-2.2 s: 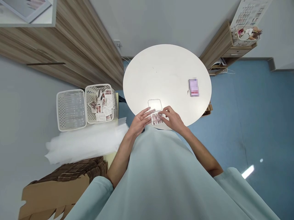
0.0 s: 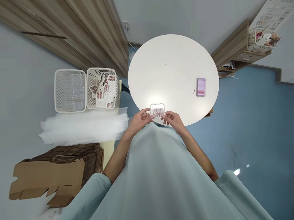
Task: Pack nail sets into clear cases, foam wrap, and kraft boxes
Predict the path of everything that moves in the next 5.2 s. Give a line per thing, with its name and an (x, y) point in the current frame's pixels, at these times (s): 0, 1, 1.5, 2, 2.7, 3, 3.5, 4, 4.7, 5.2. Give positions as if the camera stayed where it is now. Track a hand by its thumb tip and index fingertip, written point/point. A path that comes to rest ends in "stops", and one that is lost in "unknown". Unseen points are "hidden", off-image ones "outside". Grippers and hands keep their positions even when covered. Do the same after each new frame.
press-on nail set card: (158, 112) (156, 109) (156, 109) (156, 109) (155, 111) (154, 111) (154, 110) (149, 105) (145, 107) (144, 107)
clear plastic hinged case: (158, 111) (156, 109) (156, 108) (156, 108) (155, 111) (154, 111) (154, 110) (148, 104) (145, 107) (144, 107)
left hand: (155, 116)/(152, 109) (153, 115)/(150, 112) (154, 115)/(151, 112) (153, 113)/(151, 111) (155, 119)/(153, 104) (156, 118)/(155, 100) (157, 116)/(155, 99) (146, 106)/(143, 98) (141, 109)/(140, 104) (125, 112)/(126, 109)
right hand: (162, 116)/(162, 117) (159, 114)/(159, 116) (159, 114)/(159, 115) (159, 114)/(159, 116) (155, 121)/(157, 100) (153, 122)/(154, 101) (153, 120)/(154, 98) (149, 112)/(156, 95) (147, 109)/(148, 108) (144, 108)/(147, 107)

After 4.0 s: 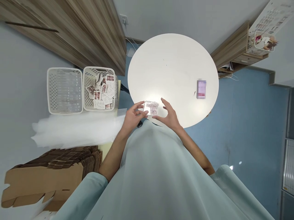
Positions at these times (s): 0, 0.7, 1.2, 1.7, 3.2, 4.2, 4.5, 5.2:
press-on nail set card: (151, 109) (145, 109) (144, 109) (145, 108) stops
clear plastic hinged case: (151, 108) (145, 109) (144, 109) (145, 108) stops
white foam wrap sheet: hidden hidden hidden (93, 131) (117, 117) (170, 100) (169, 98) (173, 97)
left hand: (150, 111)/(145, 102) (142, 112)/(140, 106) (126, 115)/(127, 111) (95, 132)/(89, 130) (117, 129)/(120, 126) unknown
right hand: (152, 116)/(158, 99) (148, 111)/(149, 110) (145, 111)/(147, 109) (110, 122)/(111, 121) (130, 108)/(128, 96) (178, 100)/(177, 96) (176, 107)/(181, 100) (181, 110)/(184, 106)

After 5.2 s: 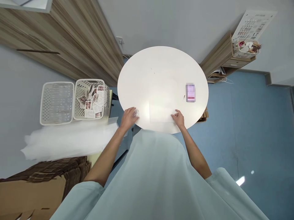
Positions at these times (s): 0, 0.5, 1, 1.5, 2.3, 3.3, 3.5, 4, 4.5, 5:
press-on nail set card: (136, 114) (151, 114) (157, 115) (158, 115) hidden hidden hidden hidden hidden hidden
clear plastic hinged case: (136, 114) (151, 114) (157, 115) (158, 115) (156, 115) hidden hidden hidden hidden hidden
white foam wrap sheet: (162, 103) (162, 103) (163, 104) (163, 104) (155, 104) (156, 104) (156, 104) (155, 107) (154, 107) (152, 104)
left hand: (138, 117)/(137, 109) (151, 118)/(151, 110) (155, 120)/(158, 111) (154, 121)/(158, 111) (151, 116)/(152, 117) (158, 121)/(159, 113) (161, 126)/(160, 115) (155, 124)/(159, 117) (154, 122)/(155, 116) (152, 113)/(147, 110)
right hand: (172, 115)/(175, 110) (173, 119)/(176, 113) (173, 121)/(172, 122) (173, 120)/(172, 121) (152, 122)/(153, 123) (159, 117)/(161, 120) (160, 117)/(163, 121) (164, 121)/(161, 117) (162, 120)/(159, 116) (159, 112)/(159, 112)

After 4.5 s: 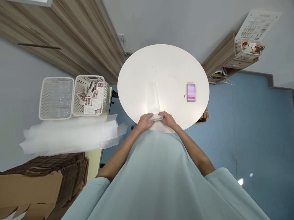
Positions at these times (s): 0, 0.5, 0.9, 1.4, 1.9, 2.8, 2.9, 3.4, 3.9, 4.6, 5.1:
white foam wrap sheet: (154, 106) (152, 102) (152, 102) (153, 104) (153, 108) (152, 106) (152, 107) (153, 114) (151, 109) (148, 111) (136, 113)
left hand: (153, 121)/(154, 115) (151, 111)/(146, 109) (151, 110)/(150, 107) (155, 118)/(156, 110) (155, 117)/(152, 113) (152, 113)/(154, 106) (151, 115)/(154, 108) (153, 124)/(152, 116) (148, 112)/(147, 115) (145, 115)/(142, 112) (133, 119)/(133, 115)
right hand: (161, 118)/(158, 115) (158, 111)/(159, 111) (158, 110)/(157, 106) (157, 117)/(154, 110) (160, 116)/(158, 113) (157, 113)/(153, 106) (158, 117)/(154, 109) (157, 123)/(156, 116) (157, 111)/(158, 113) (153, 117)/(151, 113) (139, 122)/(137, 117)

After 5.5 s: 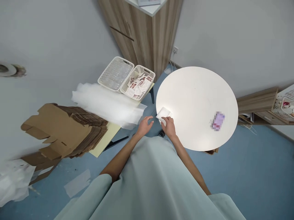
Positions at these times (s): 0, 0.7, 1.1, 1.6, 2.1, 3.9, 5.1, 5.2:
kraft cardboard mailer box: (57, 130) (65, 129) (63, 130) (68, 130) (38, 134) (186, 119) stops
left hand: (152, 121)/(153, 118) (81, 140)/(81, 136) (74, 138)/(83, 136) (75, 141)/(84, 137) (18, 157)/(10, 147) (174, 127)/(176, 127) (174, 118)/(175, 113) (173, 118)/(173, 115)
right hand: (162, 122)/(161, 118) (99, 133)/(98, 134) (84, 140)/(83, 141) (91, 142)/(92, 139) (52, 128)/(65, 131) (194, 124)/(202, 118) (185, 131)/(196, 121) (185, 131)/(196, 121)

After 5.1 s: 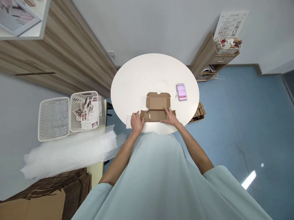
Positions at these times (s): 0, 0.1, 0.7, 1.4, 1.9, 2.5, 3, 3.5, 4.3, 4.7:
white foam wrap sheet: (130, 122) (130, 122) (130, 122) (130, 122) (130, 122) (130, 122) (131, 121) (133, 120) (156, 115) (157, 116)
left hand: (143, 118)/(141, 112) (142, 118)/(141, 115) (151, 116)/(149, 116) (148, 117)/(148, 118) (148, 118)/(148, 118) (147, 119)/(147, 120) (134, 122)/(127, 119) (134, 123)/(129, 121) (153, 116)/(152, 109) (153, 117)/(152, 116)
right hand: (160, 121)/(163, 105) (160, 121)/(163, 106) (161, 123)/(163, 105) (173, 114)/(175, 111) (164, 117)/(166, 118) (167, 115)/(165, 117) (166, 115)/(168, 118) (163, 118)/(164, 119) (160, 116)/(161, 111) (162, 117)/(161, 112)

